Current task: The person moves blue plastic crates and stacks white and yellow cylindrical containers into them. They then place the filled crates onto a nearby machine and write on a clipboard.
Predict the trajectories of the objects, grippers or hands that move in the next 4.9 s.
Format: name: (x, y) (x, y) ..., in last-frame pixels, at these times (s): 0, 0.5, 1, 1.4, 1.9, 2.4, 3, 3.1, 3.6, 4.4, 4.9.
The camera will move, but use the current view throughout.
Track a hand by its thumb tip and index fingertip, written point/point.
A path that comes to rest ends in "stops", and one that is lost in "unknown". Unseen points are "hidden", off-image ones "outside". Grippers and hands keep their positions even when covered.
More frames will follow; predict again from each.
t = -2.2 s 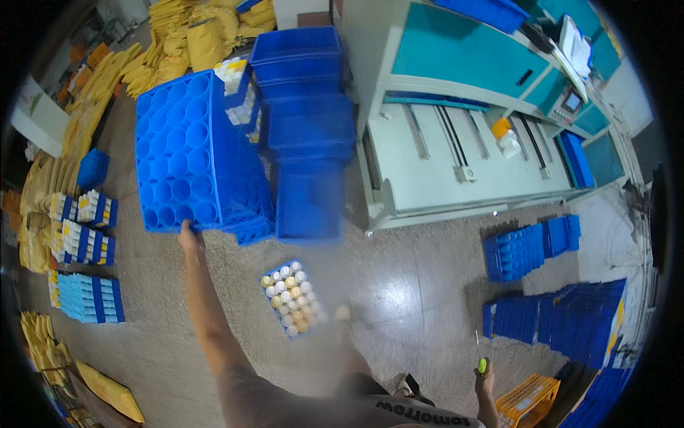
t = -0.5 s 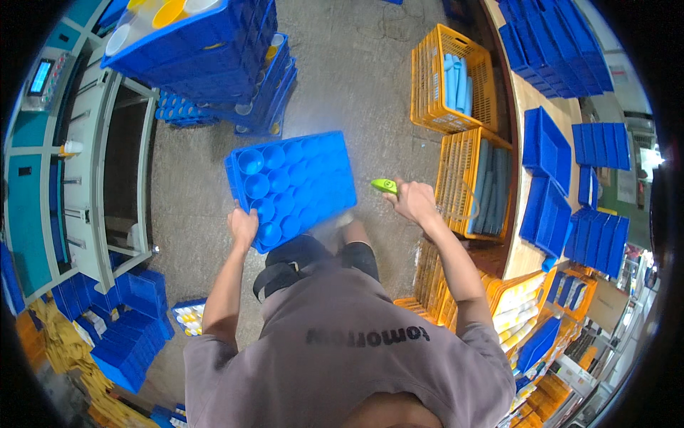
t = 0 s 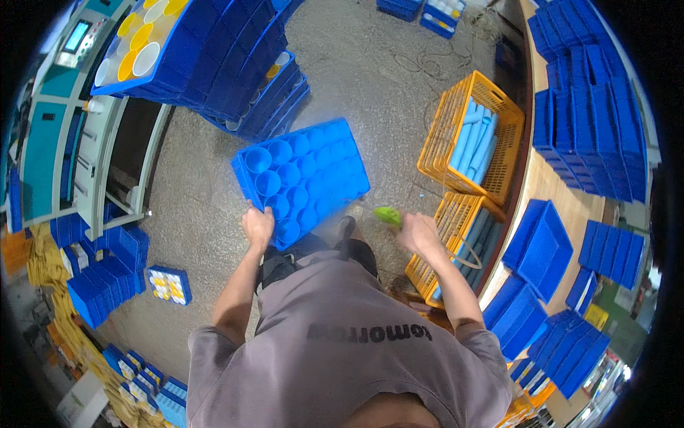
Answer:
blue plastic crate with blue cups: (302, 182) (342, 160) (360, 112) (373, 120) (378, 118) (397, 74) outside outside outside outside outside
green-handled knife: (384, 214) (405, 138) (432, 130) (466, 108) (497, 136) hidden hidden hidden hidden hidden hidden
left hand: (267, 208)/(250, 202) (311, 183)/(286, 170) (322, 121)/(311, 123) (333, 138)/(322, 140) (334, 144)/(327, 145) (341, 88)/(339, 88) outside outside outside/(231, 3) (126, 26)/(116, 37) (101, 50)/(90, 64)
right hand: (388, 226)/(401, 217) (411, 149)/(424, 151) (440, 136)/(449, 133) (466, 115)/(476, 118) (504, 147)/(503, 148) (579, 212)/(588, 220) (431, 5)/(431, 11) outside outside outside outside

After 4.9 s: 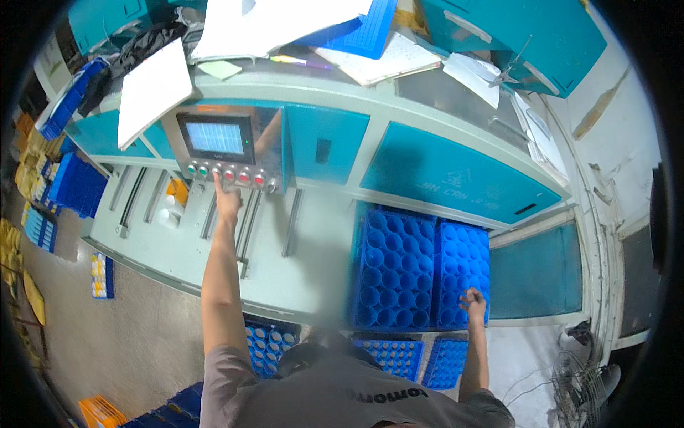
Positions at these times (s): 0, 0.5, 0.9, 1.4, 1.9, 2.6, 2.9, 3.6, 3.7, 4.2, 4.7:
yellow and purple pen: (298, 62) (298, 62) (300, 47) (285, 24) (284, 24) (312, 44) (284, 91) hidden hidden hidden hidden
left hand: (236, 192)/(215, 175) (226, 156)/(220, 148) (252, 51)/(246, 45) (255, 60)/(252, 57) (253, 61)/(253, 57) (263, 50)/(260, 47) (314, 246)/(304, 233) outside outside outside/(318, 426) (232, 387)/(235, 385)
right hand: (468, 290)/(469, 287) (323, 73)/(319, 68) (314, 66)/(321, 61) (267, 30)/(275, 34) (265, 31)/(274, 34) (323, 59)/(343, 51) (300, 109)/(310, 97) (302, 376)/(303, 369) (293, 380)/(294, 373) (281, 344)/(279, 333) (254, 328)/(257, 322)

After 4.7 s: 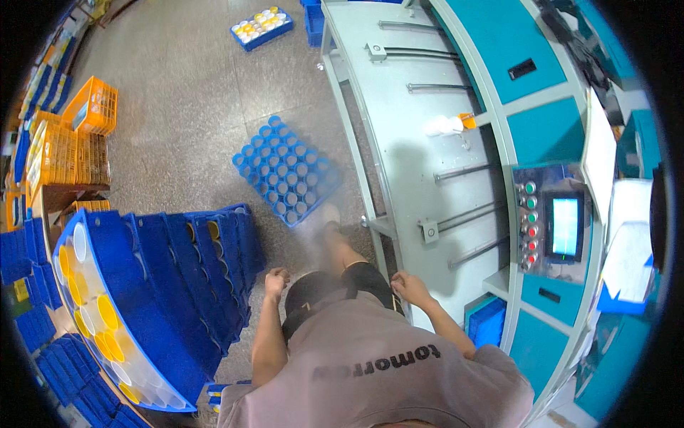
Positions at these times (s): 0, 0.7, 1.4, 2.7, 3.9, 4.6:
left hand: (285, 270)/(284, 268) (269, 235)/(269, 235) (256, 229)/(258, 230) (178, 182)/(182, 185) (145, 109)/(148, 111) (148, 95)/(149, 99)
right hand: (393, 284)/(396, 280) (391, 215)/(393, 211) (367, 169)/(368, 166) (271, 86)/(279, 86) (219, 76)/(225, 76) (211, 11)/(214, 13)

